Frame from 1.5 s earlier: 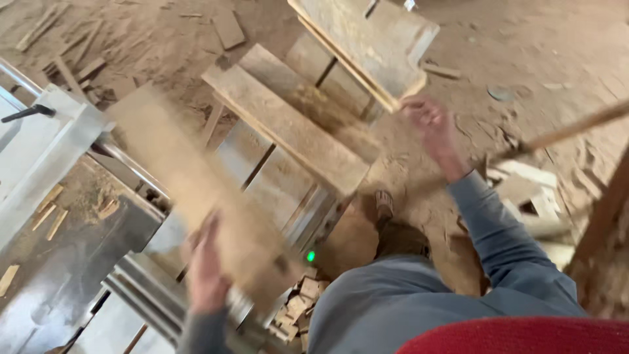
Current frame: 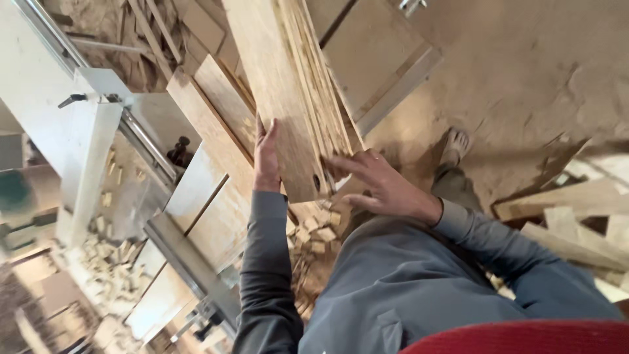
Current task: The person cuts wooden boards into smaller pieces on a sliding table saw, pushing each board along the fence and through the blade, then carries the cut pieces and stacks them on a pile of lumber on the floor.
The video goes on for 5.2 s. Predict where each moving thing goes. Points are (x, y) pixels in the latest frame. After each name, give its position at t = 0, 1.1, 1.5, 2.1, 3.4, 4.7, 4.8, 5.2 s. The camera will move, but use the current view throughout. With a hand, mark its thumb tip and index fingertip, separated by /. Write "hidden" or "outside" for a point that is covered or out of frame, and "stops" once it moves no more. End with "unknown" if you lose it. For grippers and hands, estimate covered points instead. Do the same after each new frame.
pale wooden board with dark knot: (275, 88) (267, 113) (262, 109) (270, 112) (272, 105) (326, 54) (322, 54) (324, 45)
bundle of cut wooden boards: (316, 84) (313, 107) (311, 106) (313, 106) (315, 96) (306, 80) (301, 74) (311, 66)
left hand: (273, 122)/(265, 105) (262, 129)/(259, 112) (264, 127)/(262, 109) (264, 127)/(260, 111) (255, 130)/(267, 113) (337, 116)/(344, 110) (337, 115)/(344, 110) (343, 116)/(348, 109)
right hand: (346, 199)/(334, 157) (352, 213)/(333, 178) (355, 210)/(340, 175) (361, 201)/(346, 170) (365, 166)/(365, 141) (362, 96)/(357, 105) (355, 99)/(354, 103) (362, 94)/(366, 93)

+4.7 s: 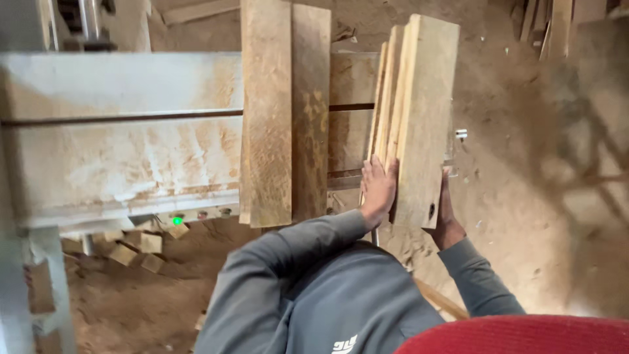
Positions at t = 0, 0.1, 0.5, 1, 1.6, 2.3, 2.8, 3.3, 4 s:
pale wooden board with dark knot: (428, 120) (431, 120) (441, 117) (452, 113) (417, 122) outside outside outside outside
bundle of cut wooden boards: (390, 118) (395, 112) (401, 113) (408, 111) (400, 122) (567, 322) outside outside outside
left hand: (395, 161)/(373, 156) (399, 161)/(376, 156) (410, 166)/(384, 159) (430, 170)/(400, 161) (408, 141)/(411, 133) outside outside outside outside
right hand: (450, 168)/(406, 164) (454, 168)/(410, 162) (459, 168)/(420, 162) (468, 172)/(441, 161) (404, 194)/(409, 175) outside outside outside outside

